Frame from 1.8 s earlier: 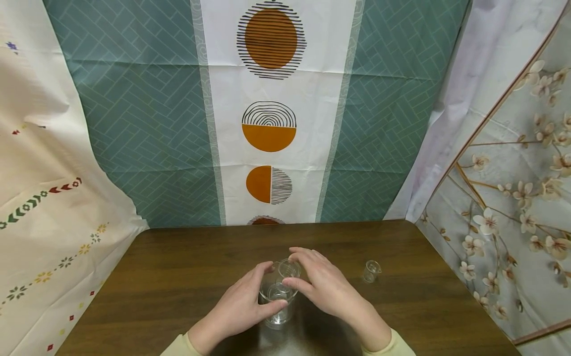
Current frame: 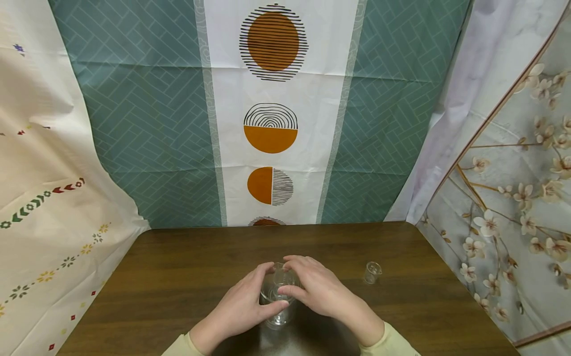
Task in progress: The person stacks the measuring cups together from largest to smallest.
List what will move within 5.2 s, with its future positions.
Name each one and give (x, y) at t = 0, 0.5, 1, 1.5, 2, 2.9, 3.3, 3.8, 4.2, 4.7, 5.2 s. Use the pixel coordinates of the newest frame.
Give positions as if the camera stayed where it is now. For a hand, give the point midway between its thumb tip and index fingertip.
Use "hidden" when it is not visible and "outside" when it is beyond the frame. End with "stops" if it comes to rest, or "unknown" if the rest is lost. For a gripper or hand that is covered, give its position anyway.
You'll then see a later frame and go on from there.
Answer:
medium clear glass measuring cup: (283, 280) (282, 281) (282, 281) (281, 283) (281, 285) (280, 287) (280, 288) (280, 288) stops
right hand: (278, 282) (277, 284) (277, 287) (277, 289) (277, 291) stops

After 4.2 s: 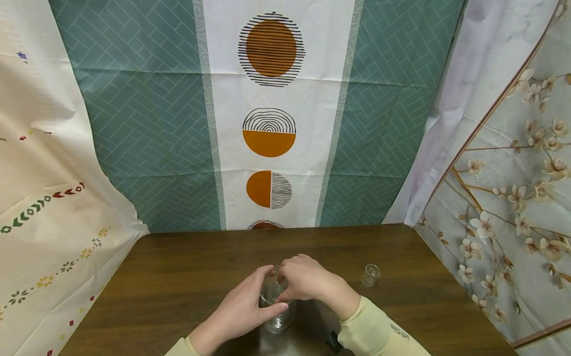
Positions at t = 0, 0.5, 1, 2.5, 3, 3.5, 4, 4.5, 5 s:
right hand: (276, 297) (276, 297) (276, 297) (275, 296) (275, 294) (275, 291) (275, 288) (277, 286) (279, 285)

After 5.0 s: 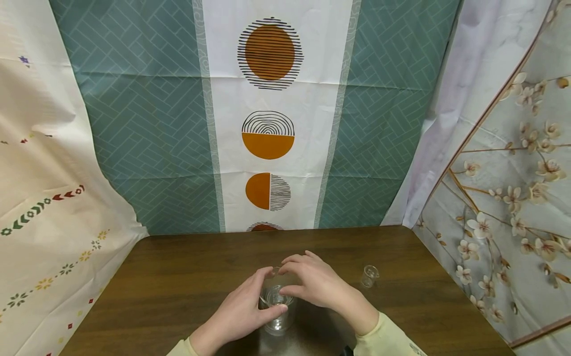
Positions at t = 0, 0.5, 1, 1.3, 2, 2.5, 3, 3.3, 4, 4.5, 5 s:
right hand: (278, 286) (278, 284) (279, 281) (279, 281) (281, 278) (284, 274) (287, 271) (290, 271) (295, 268) unknown

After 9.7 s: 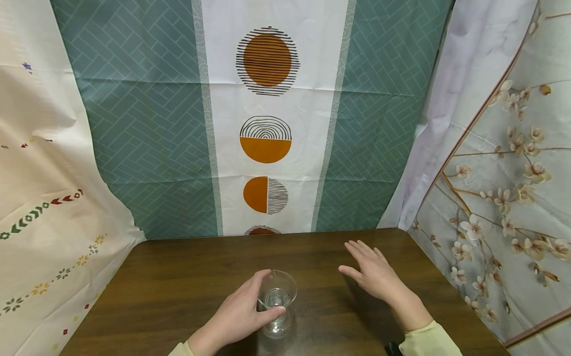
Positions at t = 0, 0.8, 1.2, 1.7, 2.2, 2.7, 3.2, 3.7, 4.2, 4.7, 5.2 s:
right hand: (340, 257) (348, 260) (350, 262) (354, 263) (356, 265) (360, 268) (362, 271) (364, 273) stops

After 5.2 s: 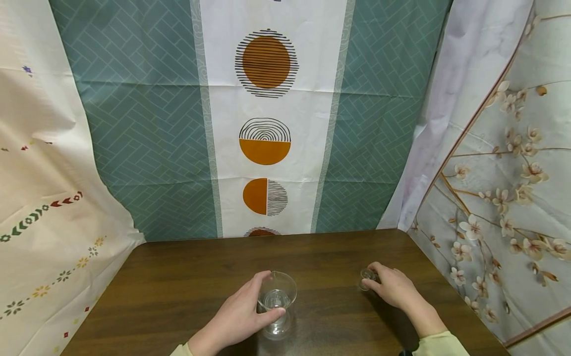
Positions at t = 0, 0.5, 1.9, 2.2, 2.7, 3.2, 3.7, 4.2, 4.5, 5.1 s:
smallest clear glass measuring cup: (367, 279) (367, 279) (365, 279) (365, 279) (362, 279) (357, 279) (350, 278) (344, 278) (340, 278) (331, 280)
right hand: (363, 276) (363, 277) (362, 278) (362, 278) (358, 278) (353, 277) (346, 277) (340, 276) (336, 276) (327, 278)

